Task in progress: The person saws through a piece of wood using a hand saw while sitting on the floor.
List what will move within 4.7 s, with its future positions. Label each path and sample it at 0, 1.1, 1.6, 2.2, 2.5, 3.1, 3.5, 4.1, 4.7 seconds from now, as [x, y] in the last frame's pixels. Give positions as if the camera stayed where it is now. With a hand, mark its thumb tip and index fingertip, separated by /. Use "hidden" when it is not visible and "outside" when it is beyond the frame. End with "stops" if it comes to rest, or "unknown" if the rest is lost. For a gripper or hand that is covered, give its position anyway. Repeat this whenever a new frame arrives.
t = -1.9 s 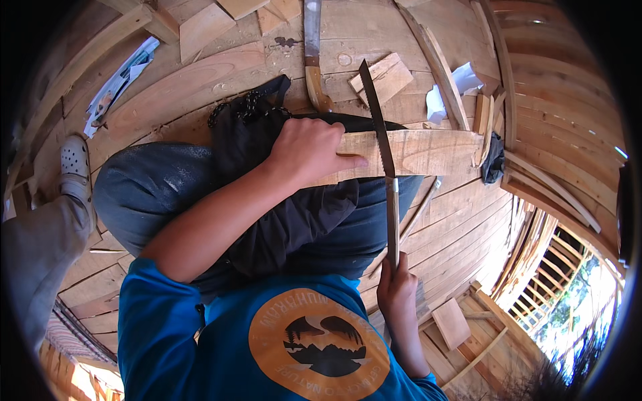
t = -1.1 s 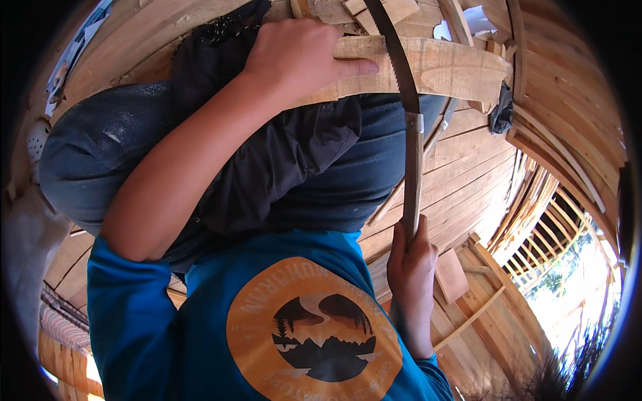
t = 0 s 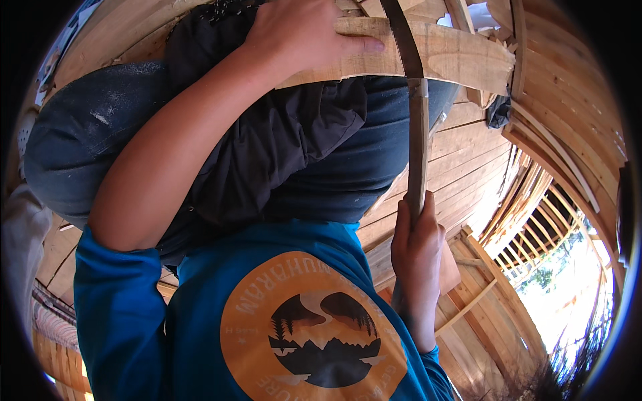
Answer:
hand saw with long wooden handle: [418, 90] [428, 122] [409, 69] [416, 87] [418, 85] [421, 91] [412, 62] [410, 64] [421, 88]
flat wooden plank: [399, 49] [413, 67] [398, 42] [400, 42] [396, 38] [399, 39] [393, 32] [392, 32] [395, 38]
left hand: [387, 46]/[320, 33] [386, 55]/[327, 29] [371, 37]/[312, 28] [372, 32]/[309, 24] [375, 46]/[318, 28] [370, 35]/[308, 28] [372, 34]/[306, 27] [368, 31]/[306, 26] [370, 37]/[308, 28]
right hand: [403, 205]/[409, 198] [408, 225]/[414, 220] [405, 187]/[411, 181] [409, 204]/[417, 193] [415, 201]/[420, 192] [414, 213]/[420, 208] [416, 194]/[422, 184] [415, 188]/[420, 182] [415, 207]/[421, 203]

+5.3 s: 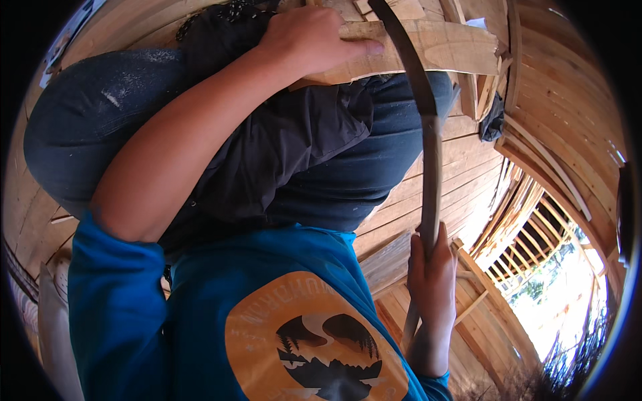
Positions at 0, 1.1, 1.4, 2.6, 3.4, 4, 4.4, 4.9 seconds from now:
hand saw with long wooden handle: [430, 123] [422, 98] [421, 91] [428, 99] [416, 101] [391, 102] [396, 140] [404, 116]
flat wooden plank: [395, 47] [397, 50] [394, 49] [398, 45] [394, 53] [400, 47] [406, 49] [412, 67]
left hand: [380, 42]/[321, 32] [374, 46]/[315, 37] [374, 49]/[316, 37] [386, 59]/[337, 36] [372, 49]/[327, 41] [356, 22]/[323, 41] [356, 21]/[317, 44] [365, 35]/[327, 50]
right hand: [416, 233]/[421, 230] [414, 214]/[418, 210] [415, 210]/[423, 202] [427, 221]/[430, 214] [413, 204]/[409, 207] [397, 158]/[383, 182] [398, 198]/[384, 219] [413, 183]/[394, 212]

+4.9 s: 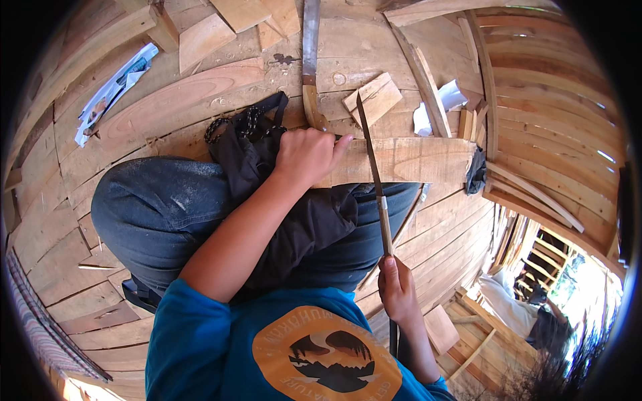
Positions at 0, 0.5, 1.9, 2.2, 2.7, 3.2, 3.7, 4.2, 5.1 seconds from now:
hand saw with long wooden handle: [382, 204] [391, 222] [392, 196] [391, 200] [396, 221] [398, 227] [395, 209] [399, 224] [396, 205]
flat wooden plank: [386, 160] [379, 149] [373, 153] [377, 151] [373, 148] [371, 142] [384, 161] [384, 157] [379, 144]
left hand: [349, 139]/[321, 153] [347, 130]/[325, 148] [354, 129]/[334, 145] [351, 124]/[333, 142] [346, 121]/[329, 139] [346, 123]/[330, 136] [351, 129]/[340, 143] [352, 123]/[340, 141] [342, 115]/[334, 128]
right hand: [391, 254]/[381, 277] [397, 267]/[388, 292] [399, 249]/[389, 276] [396, 254]/[386, 283] [404, 278]/[393, 304] [405, 278]/[396, 306] [404, 264]/[394, 293] [401, 284]/[388, 314] [409, 254]/[404, 286]

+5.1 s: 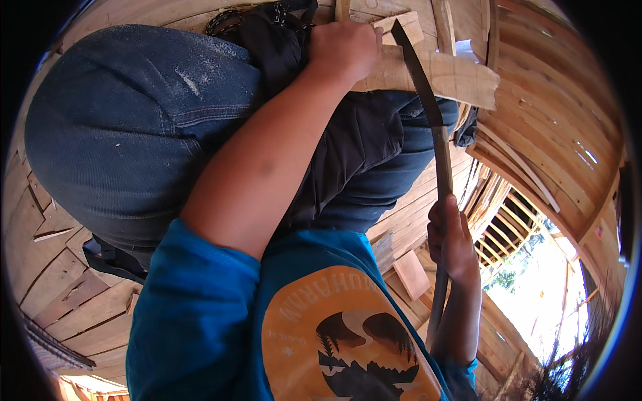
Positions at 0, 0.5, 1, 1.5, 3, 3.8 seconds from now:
hand saw with long wooden handle: [439, 134] [429, 133] [467, 135] [531, 120] [411, 97] [415, 112]
flat wooden plank: [413, 70] [403, 62] [408, 57] [447, 70] [427, 49] [442, 57]
left hand: [377, 32]/[361, 44] [369, 29]/[350, 42] [395, 52]/[340, 40] [412, 73]/[339, 21] [380, 71]/[331, 22] [407, 70]/[362, 34]
right hand: [452, 188]/[439, 223] [440, 193]/[423, 228] [456, 190]/[438, 217] [486, 134]/[472, 136] [424, 163]/[391, 158] [420, 166]/[397, 159]

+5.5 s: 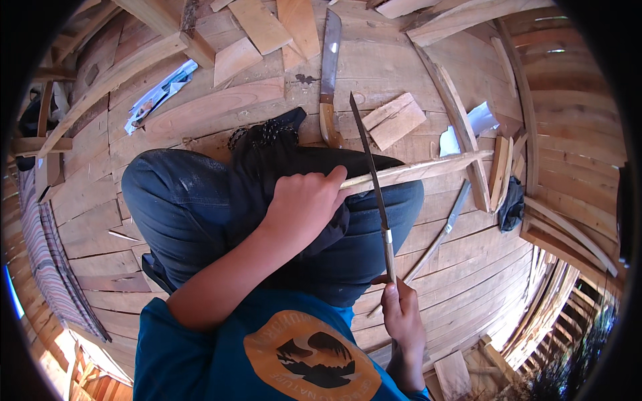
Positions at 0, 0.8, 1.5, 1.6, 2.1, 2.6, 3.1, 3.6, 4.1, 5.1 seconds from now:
hand saw with long wooden handle: [387, 237] [397, 253] [395, 239] [398, 256] [397, 250] [393, 269] [393, 255] [390, 234] [391, 254] [388, 263]
flat wooden plank: [391, 176] [393, 175] [390, 179] [395, 191] [393, 172] [398, 187] [387, 171] [380, 165] [399, 185] [402, 196]
left hand: [345, 192]/[330, 186] [351, 202]/[337, 199] [351, 204]/[341, 199] [352, 206]/[341, 203] [350, 201]/[342, 190] [351, 209]/[342, 199] [353, 203]/[343, 194] [349, 198]/[338, 191] [352, 209]/[345, 197] [353, 212]/[343, 200]
right hand: [387, 280]/[378, 288] [403, 291]/[399, 316] [398, 284]/[398, 303] [398, 294]/[397, 312] [396, 293]/[398, 312] [393, 301]/[395, 317] [394, 297]/[398, 317] [396, 284]/[400, 307] [389, 300]/[395, 319] [380, 312]/[390, 327]

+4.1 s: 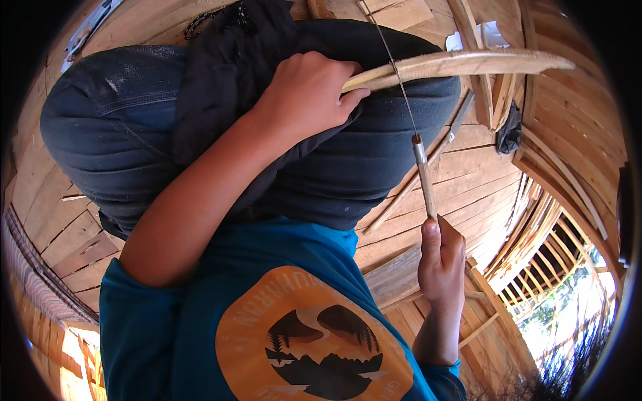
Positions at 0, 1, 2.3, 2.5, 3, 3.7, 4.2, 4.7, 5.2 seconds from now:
hand saw with long wooden handle: [419, 151] [415, 164] [409, 134] [429, 217] [429, 189] [423, 144] [402, 141] [386, 126] [445, 58]
flat wooden plank: [426, 66] [432, 79] [401, 45] [429, 59] [412, 36] [417, 42] [409, 37] [386, 17] outside
left hand: [362, 91]/[350, 78] [364, 95]/[348, 81] [360, 82]/[341, 69] [366, 86]/[344, 75] [364, 83]/[341, 71] [361, 84]/[345, 68] [352, 81]/[334, 71] [329, 82]/[324, 67] [295, 44]/[286, 34]
right hand: [424, 213]/[424, 239] [414, 230]/[418, 250] [404, 162]/[411, 195] [420, 224]/[417, 245] [420, 200]/[421, 231] [416, 158]/[419, 199] [397, 157]/[406, 190] [388, 142]/[388, 152] [462, 69]/[424, 107]

